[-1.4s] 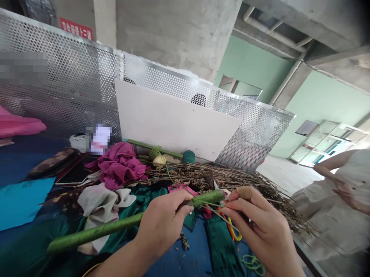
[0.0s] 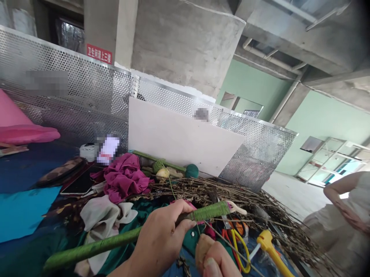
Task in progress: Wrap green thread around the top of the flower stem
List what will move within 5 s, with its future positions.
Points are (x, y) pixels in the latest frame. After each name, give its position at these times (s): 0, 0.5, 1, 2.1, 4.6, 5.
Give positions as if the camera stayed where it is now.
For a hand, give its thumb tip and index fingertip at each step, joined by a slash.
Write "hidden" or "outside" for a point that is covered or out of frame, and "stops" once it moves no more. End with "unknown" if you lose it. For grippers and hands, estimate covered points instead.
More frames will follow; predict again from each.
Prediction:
green thread-wrapped flower stem: (139, 234) (140, 230) (147, 237) (156, 248) (133, 230) (138, 235)
green thread strand: hidden (181, 232) (175, 199) (184, 210) (184, 234) (174, 194)
left hand: (188, 221)/(192, 218) (186, 220)/(191, 215) (191, 235)/(199, 231) (200, 255)/(206, 245) (183, 211)/(189, 207) (185, 222)/(192, 216)

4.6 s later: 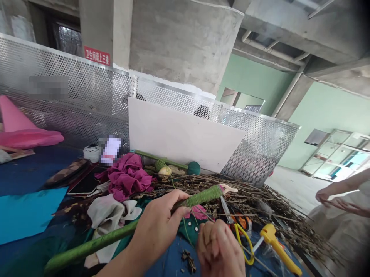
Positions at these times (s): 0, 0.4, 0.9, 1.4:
green thread-wrapped flower stem: (138, 226) (142, 230) (155, 241) (158, 247)
green thread strand: (187, 229) (176, 191) (182, 198) (188, 206)
left hand: (185, 207)/(191, 203) (187, 217)/(194, 212) (201, 241)/(200, 239) (205, 253)/(211, 249)
right hand: (221, 228)/(214, 256) (209, 207)/(214, 223) (205, 196)/(210, 208) (211, 203)/(212, 217)

